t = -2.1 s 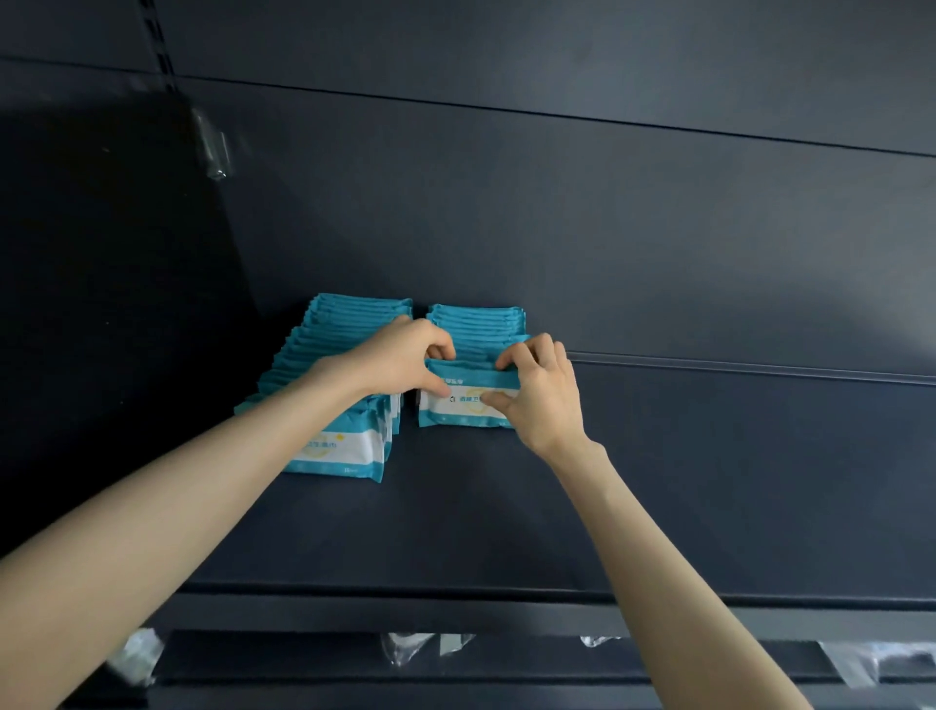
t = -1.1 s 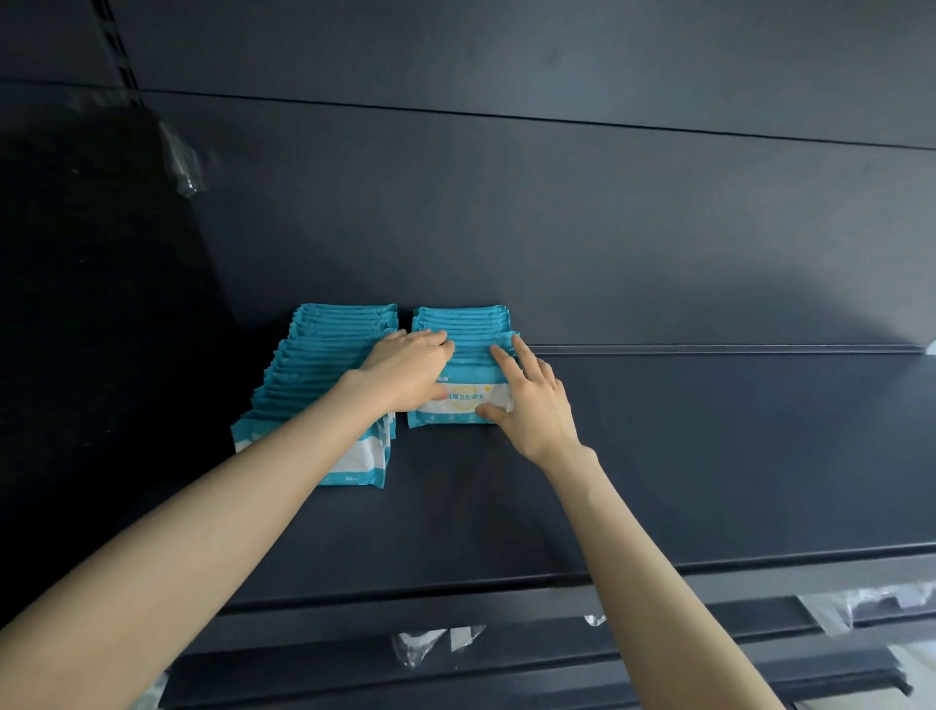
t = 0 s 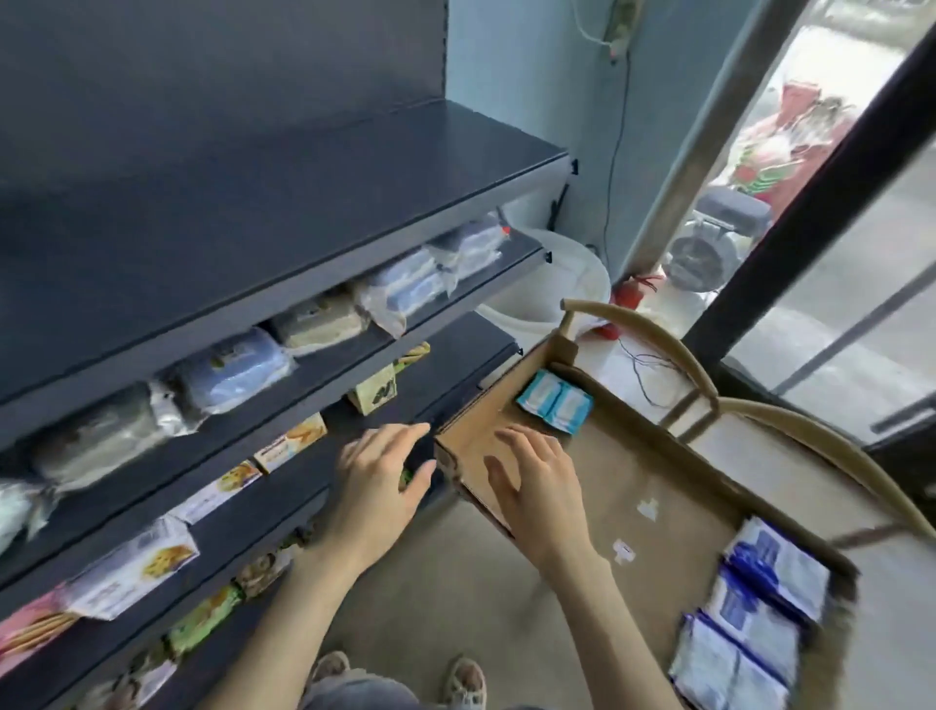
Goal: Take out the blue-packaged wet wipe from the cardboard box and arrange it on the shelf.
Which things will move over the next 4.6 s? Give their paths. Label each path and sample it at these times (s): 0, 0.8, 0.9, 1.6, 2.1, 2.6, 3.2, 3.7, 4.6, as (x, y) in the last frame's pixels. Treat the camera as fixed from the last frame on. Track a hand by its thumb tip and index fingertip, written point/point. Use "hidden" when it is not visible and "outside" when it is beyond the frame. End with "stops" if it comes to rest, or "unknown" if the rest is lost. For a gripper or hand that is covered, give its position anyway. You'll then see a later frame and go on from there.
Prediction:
teal wet wipe pack: (540, 392) (540, 392) (540, 392) (540, 392) (545, 396) (553, 371) (540, 392) (415, 389) outside
teal wet wipe pack: (569, 408) (569, 408) (569, 408) (569, 408) (572, 409) (594, 394) (595, 408) (487, 362) outside
left hand: (435, 457)/(428, 431) (540, 380)/(541, 367) (540, 372)/(541, 360) (549, 395)/(536, 381) (548, 394)/(533, 384) (554, 367)/(550, 360) (530, 385)/(527, 378) (386, 383)/(387, 380) outside
right hand: (485, 461)/(489, 436) (586, 401)/(592, 392) (579, 390)/(586, 385) (570, 408)/(585, 411) (569, 407)/(581, 412) (595, 392)/(597, 391) (595, 415)/(608, 411) (507, 366)/(508, 354) outside

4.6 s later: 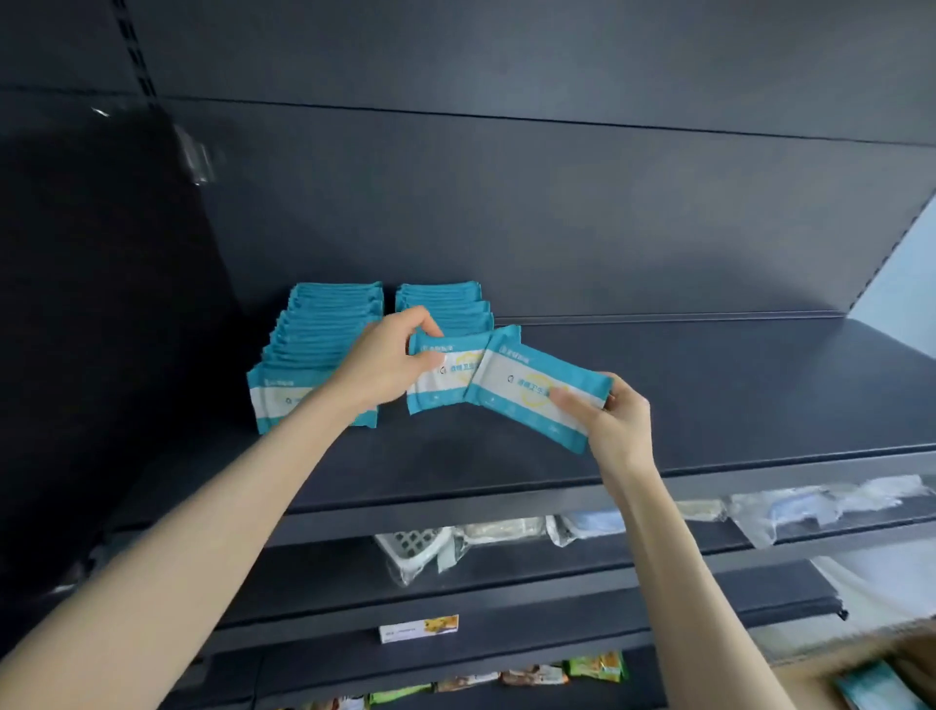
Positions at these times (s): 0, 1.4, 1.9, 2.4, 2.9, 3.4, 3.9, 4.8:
teal wet wipe pack: (537, 391) (441, 367) stops
left hand: (441, 351)/(439, 338) (433, 352)/(426, 311) (430, 354)/(429, 310) (457, 321)/(451, 293) (723, 489)/(706, 461) outside outside (900, 707)/(876, 678)
right hand: (552, 389)/(563, 384) (452, 372)/(473, 305) (460, 368)/(470, 312) (491, 339)/(500, 313) (786, 515)/(787, 490) outside outside outside

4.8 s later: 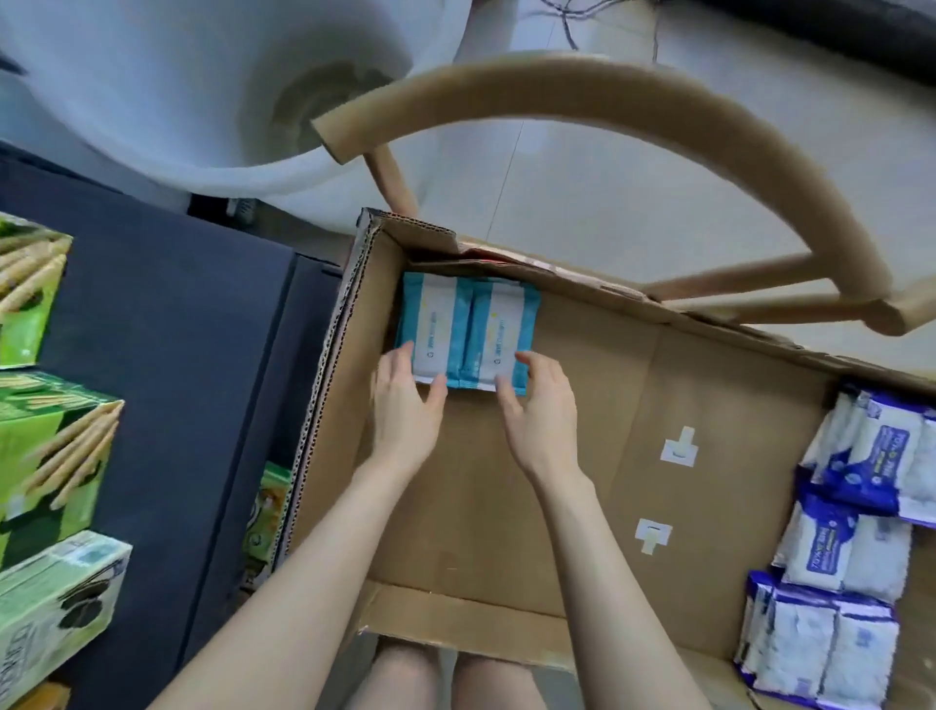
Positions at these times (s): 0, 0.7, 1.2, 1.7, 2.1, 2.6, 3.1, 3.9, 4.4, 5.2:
teal wet wipe pack: (436, 329) (435, 339) (435, 544) outside hidden hidden hidden hidden hidden hidden
teal wet wipe pack: (502, 335) (505, 344) (575, 527) outside hidden hidden hidden hidden hidden hidden
left hand: (440, 372)/(409, 340) (435, 353)/(419, 350) (436, 579)/(407, 553) outside unknown
right hand: (499, 374)/(516, 350) (506, 349)/(512, 353) (564, 570)/(614, 505) outside unknown

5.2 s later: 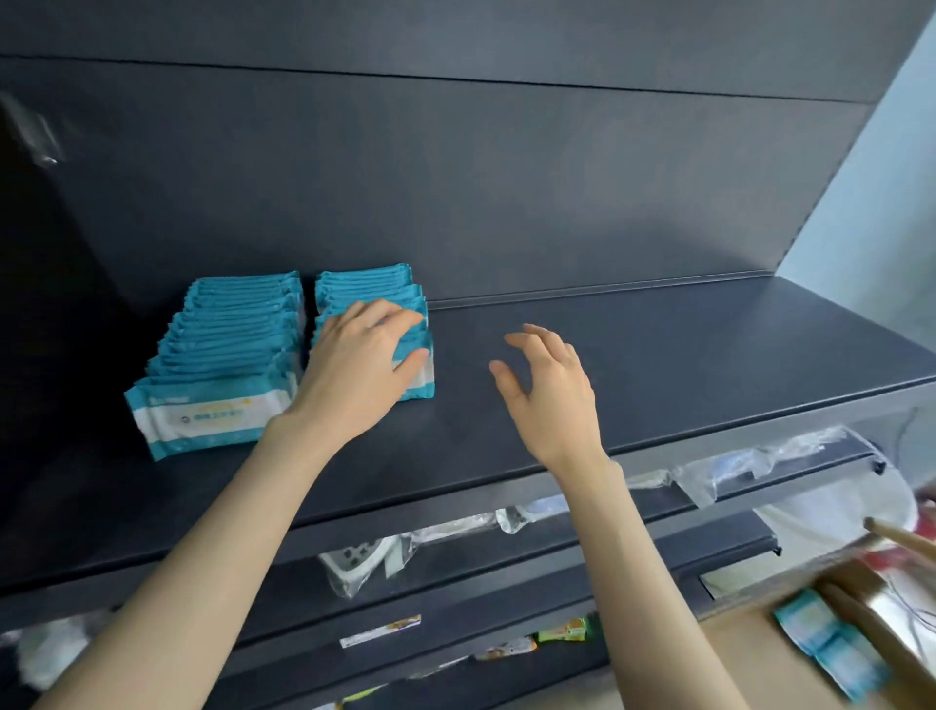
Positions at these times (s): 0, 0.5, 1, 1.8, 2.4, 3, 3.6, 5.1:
teal wet wipe pack: (807, 621) (807, 621) (807, 621) (807, 621) (807, 621) (838, 625) (882, 678) (389, 403)
teal wet wipe pack: (851, 662) (851, 662) (851, 662) (851, 662) (851, 662) (884, 669) outside (467, 417)
left hand: (421, 345)/(414, 315) (843, 612)/(811, 569) outside (872, 625)/(863, 612) (810, 630)/(780, 602) (832, 622)/(821, 618) (863, 672)/(869, 672) (368, 385)/(366, 378)
right hand: (498, 359)/(508, 333) (906, 629)/(900, 594) outside (924, 665)/(924, 668) (845, 663)/(870, 683) (884, 672)/(898, 676) outside (491, 419)/(503, 414)

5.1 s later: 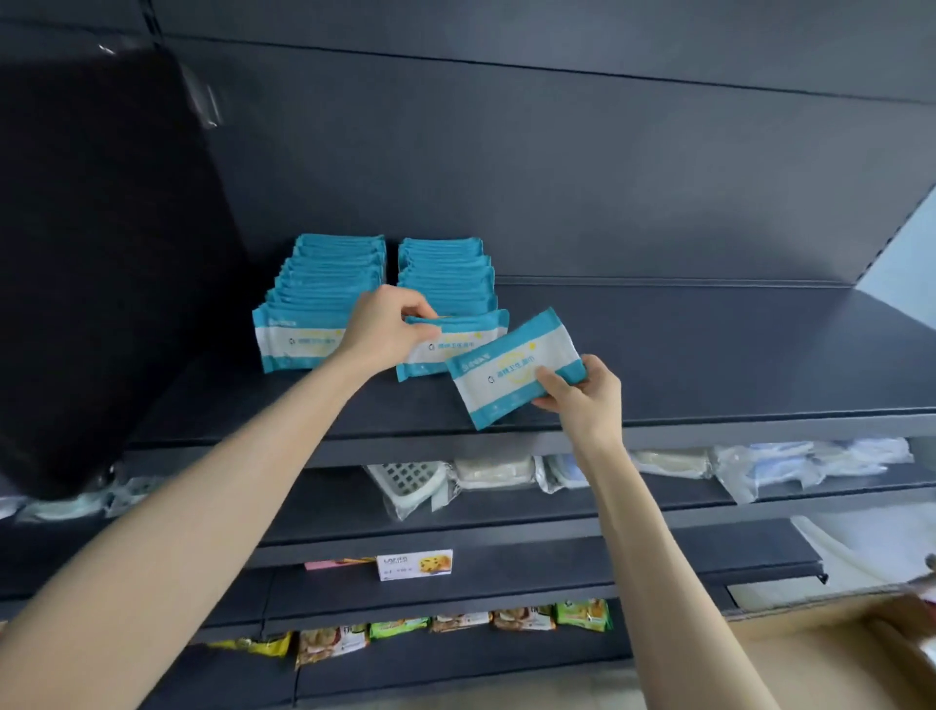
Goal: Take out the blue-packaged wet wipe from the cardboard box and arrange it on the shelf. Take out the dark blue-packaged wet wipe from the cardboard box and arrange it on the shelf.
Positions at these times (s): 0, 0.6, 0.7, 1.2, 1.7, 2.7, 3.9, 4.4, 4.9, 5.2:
teal wet wipe pack: (518, 367) (462, 342) (455, 341) (448, 339) stops
left hand: (437, 326)/(436, 320) (444, 324)/(435, 301) (441, 330)/(434, 298) (431, 333)/(426, 285) (434, 331)/(434, 273) (441, 279)/(432, 253) (933, 678)/(912, 627) outside outside outside
right hand: (540, 368)/(551, 364) (477, 352)/(501, 353) (469, 352)/(498, 346) (460, 347)/(493, 290) (469, 326)/(496, 283) (476, 264)/(475, 261) outside outside outside outside

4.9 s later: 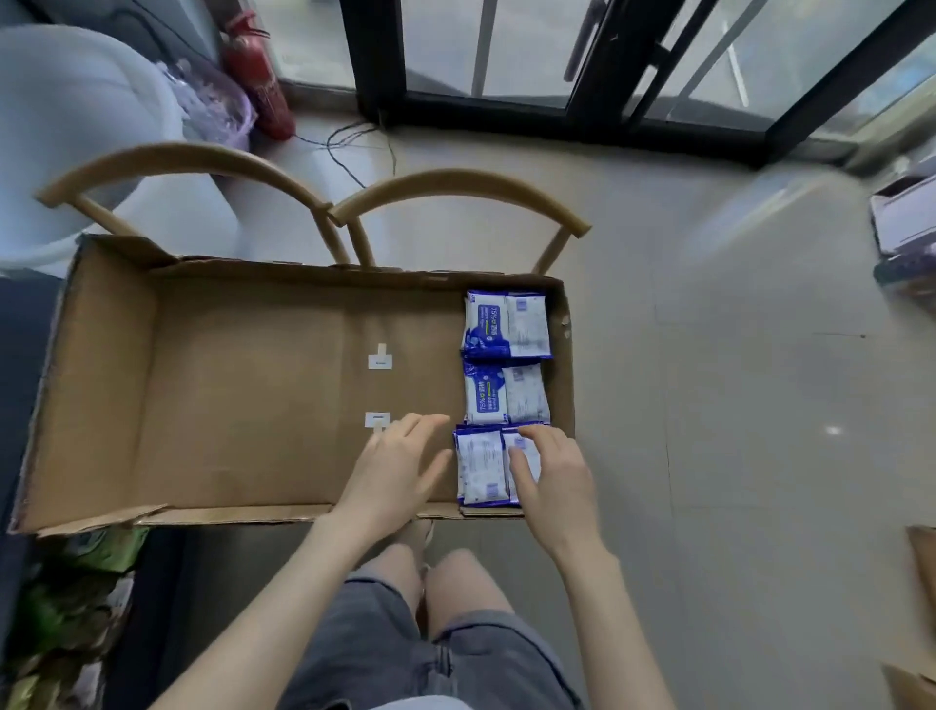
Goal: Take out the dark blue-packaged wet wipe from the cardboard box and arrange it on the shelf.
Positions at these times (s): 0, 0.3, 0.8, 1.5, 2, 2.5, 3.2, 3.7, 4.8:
dark blue and white wipe pack: (481, 467) (481, 467) (481, 467) (481, 463) (473, 495) outside hidden hidden hidden
dark blue and white wipe pack: (524, 461) (524, 461) (524, 461) (522, 465) (527, 467) (374, 655) outside hidden hidden
left hand: (446, 447)/(448, 415) (475, 424)/(472, 410) (490, 464)/(464, 458) (483, 462)/(470, 464) (466, 485)/(468, 476) outside unknown
right hand: (516, 447)/(517, 430) (529, 413)/(528, 404) (522, 455)/(531, 422) (513, 465)/(530, 440) (527, 449)/(529, 431) (357, 640)/(359, 616) outside unknown

